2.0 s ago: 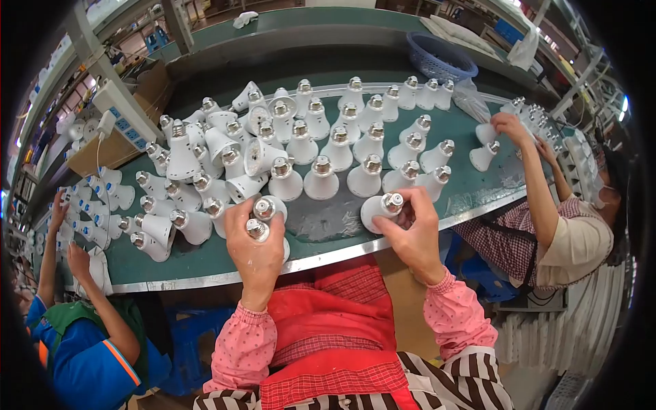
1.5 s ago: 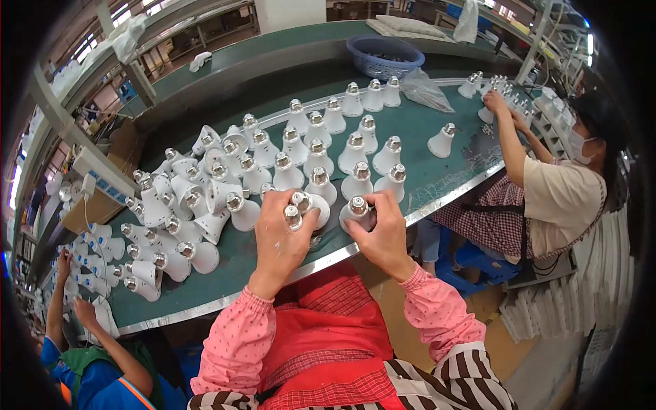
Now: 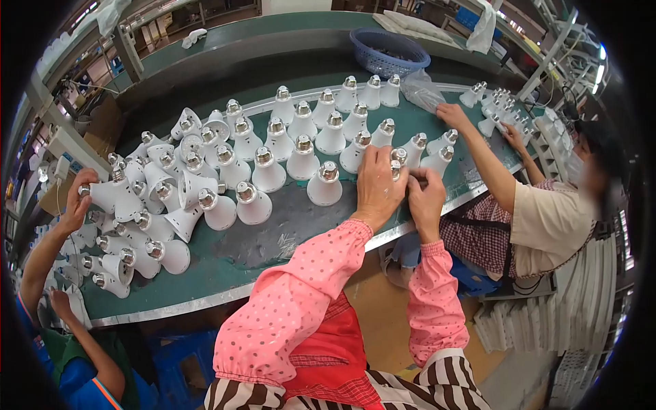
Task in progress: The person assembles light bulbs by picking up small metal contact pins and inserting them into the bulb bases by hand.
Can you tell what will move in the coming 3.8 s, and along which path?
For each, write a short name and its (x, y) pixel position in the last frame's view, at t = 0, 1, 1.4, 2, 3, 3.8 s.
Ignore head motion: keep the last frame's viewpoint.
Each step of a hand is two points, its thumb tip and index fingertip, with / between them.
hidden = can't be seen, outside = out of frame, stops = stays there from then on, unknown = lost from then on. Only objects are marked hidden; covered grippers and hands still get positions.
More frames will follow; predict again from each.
white light bulb: (419, 184) (390, 185) stops
white light bulb: (325, 186) (327, 188) (345, 185) (356, 189) (361, 187) (361, 187)
white light bulb: (252, 204) (252, 204) (252, 204) (252, 204) (266, 189) (284, 186)
white light bulb: (186, 220) (186, 220) (186, 220) (186, 220) (225, 232) (227, 234)
white light bulb: (171, 255) (171, 255) (171, 255) (171, 255) (202, 250) (165, 275)
left hand: (403, 168)/(390, 147) (322, 200)/(311, 174) (334, 201)/(323, 175) (260, 204)/(245, 168) (222, 199)/(215, 180) (221, 267)/(213, 235)
right hand: (413, 178)/(414, 174) (343, 198)/(332, 176) (353, 178)/(348, 168) (345, 196)/(340, 182) (253, 216)/(246, 188) (246, 207)/(232, 185)

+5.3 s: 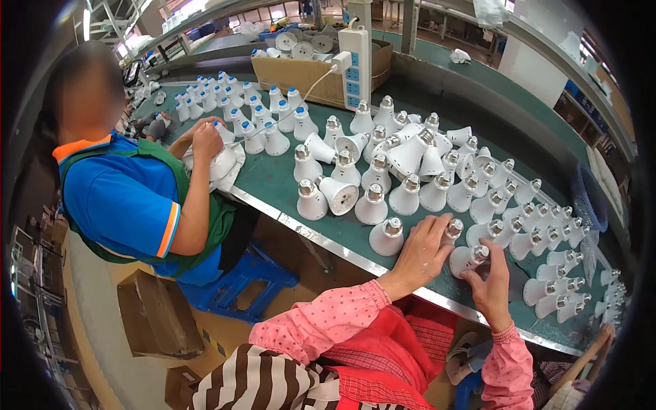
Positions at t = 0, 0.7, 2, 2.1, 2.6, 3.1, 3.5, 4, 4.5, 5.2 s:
white light bulb: (467, 259) (465, 235) hidden hidden (477, 219) stops
small metal contact pins: hidden hidden hidden hidden hidden (495, 290) (496, 294) (489, 294) (487, 305) (485, 303)
left hand: (448, 248)/(449, 216) (444, 237)/(437, 212) (452, 252)/(458, 222) (455, 255)/(466, 224) (481, 297)/(487, 283) (488, 292)/(486, 290) (485, 299)/(484, 293) (482, 294)/(480, 290) (480, 304)/(480, 304) (478, 301)/(478, 300)
right hand: (466, 274)/(480, 247) (465, 246)/(479, 229) (489, 294)/(491, 285) (490, 293)/(490, 284) (495, 297)/(500, 292) (500, 298)/(505, 296) (496, 299)/(502, 299) (497, 296)/(501, 296) (491, 313)/(495, 307) (492, 306)/(497, 302)

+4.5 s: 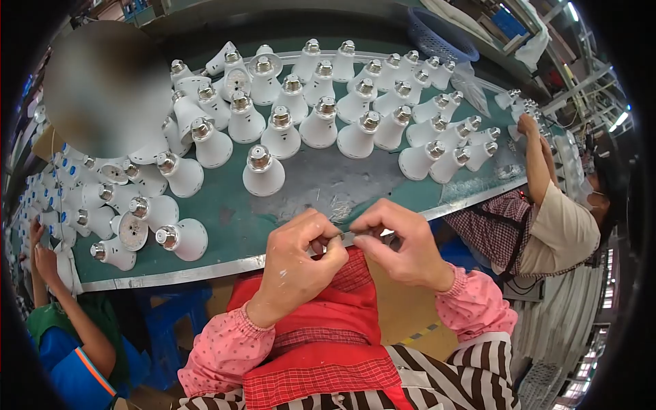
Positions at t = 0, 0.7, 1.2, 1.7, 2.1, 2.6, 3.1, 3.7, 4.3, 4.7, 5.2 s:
small metal contact pins: (345, 236) (341, 234) (325, 231) (310, 242) (292, 233) (283, 233) (268, 154) (252, 149) stops
left hand: (335, 239)/(333, 241) (332, 236)/(329, 236) (321, 242)/(323, 244) (303, 244)/(298, 251) (289, 243)/(289, 249) (279, 242)/(281, 247) (261, 180)/(236, 143) (261, 176)/(248, 150) stops
right hand: (359, 240)/(359, 230) (355, 230)/(354, 228) (334, 235)/(334, 230) (328, 241)/(319, 238) (307, 236)/(299, 231) (297, 235)/(291, 230) (279, 155)/(275, 147) (269, 150)/(255, 141) (261, 151)/(245, 145) (272, 157)/(253, 147) (250, 149)/(259, 147)

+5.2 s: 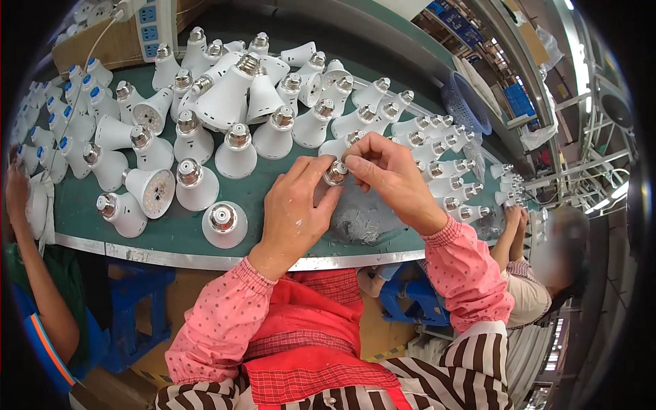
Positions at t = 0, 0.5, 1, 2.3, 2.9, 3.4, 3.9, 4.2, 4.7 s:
white light bulb: (329, 180) (326, 180) (343, 185) (338, 191) stops
small metal contact pins: (343, 161) (340, 160) hidden (375, 240) (376, 244) (373, 249) (366, 256) (365, 256) (368, 252)
left hand: (334, 189)/(331, 161) (337, 190)/(332, 161) (354, 197)/(352, 169) (370, 245)/(366, 248) (367, 251)/(363, 253) (364, 254)/(360, 258) (357, 261)/(357, 264) (358, 257)/(355, 261) (360, 256)/(361, 263)
right hand: (348, 162)/(348, 162) (343, 162)/(346, 161) (375, 223)/(374, 215) (386, 245)/(390, 238) (383, 247)/(390, 241) (382, 249)/(385, 244) (373, 258)/(376, 250) stops

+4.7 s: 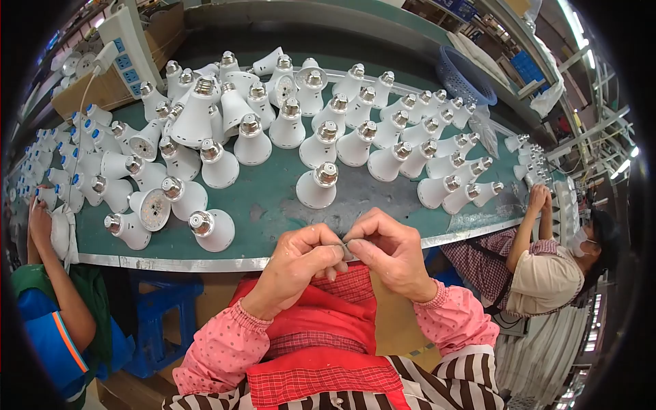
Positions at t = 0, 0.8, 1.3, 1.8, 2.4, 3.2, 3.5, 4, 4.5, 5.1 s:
white light bulb: (211, 229) (211, 229) (211, 229) (211, 229) (211, 229) (300, 231) (299, 232) (302, 239) (411, 211) (427, 199)
small metal contact pins: (344, 244) hidden hidden (278, 253) (292, 242) (312, 226) (303, 217) (362, 210) (457, 230) (456, 242)
left hand: (336, 249)/(339, 256) (335, 246)/(334, 253) (327, 247)/(330, 252) (272, 257)/(271, 265) (259, 260)/(263, 268) (306, 235)/(296, 206) (307, 235)/(295, 206) (318, 243)/(305, 210) (418, 227)/(427, 189) (434, 207)/(436, 179)
right hand: (352, 248)/(349, 241) (353, 251)/(355, 241) (345, 250)/(339, 237) (291, 254)/(283, 250) (283, 255)/(276, 259) (321, 228)/(322, 223) (314, 220)/(313, 214) (367, 214)/(369, 211) (457, 233)/(459, 232) (456, 244)/(459, 245)

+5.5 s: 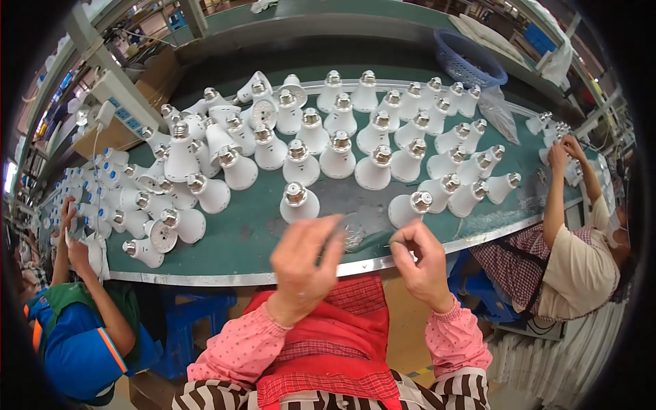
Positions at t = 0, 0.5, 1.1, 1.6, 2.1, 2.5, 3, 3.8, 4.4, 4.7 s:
white light bulb: (298, 203) (333, 207) (415, 197) (427, 194) stops
small metal contact pins: (391, 243) (385, 225) (441, 218) (456, 216) (447, 148) (427, 140) hidden hidden (421, 137) (418, 136)
left hand: (337, 233)/(335, 211) (337, 217)/(329, 187) (421, 206)/(423, 179) (422, 163)/(417, 125) (425, 161)/(421, 139) (422, 159)/(417, 140) stops
right hand: (394, 245)/(398, 245) (389, 229)/(393, 226) (440, 221)/(444, 222) (455, 219)/(458, 220) (452, 151)/(456, 150) (431, 145)/(436, 139) (430, 148)/(431, 136) (431, 146)/(427, 135) (421, 138)/(426, 140) (421, 139)/(424, 138)

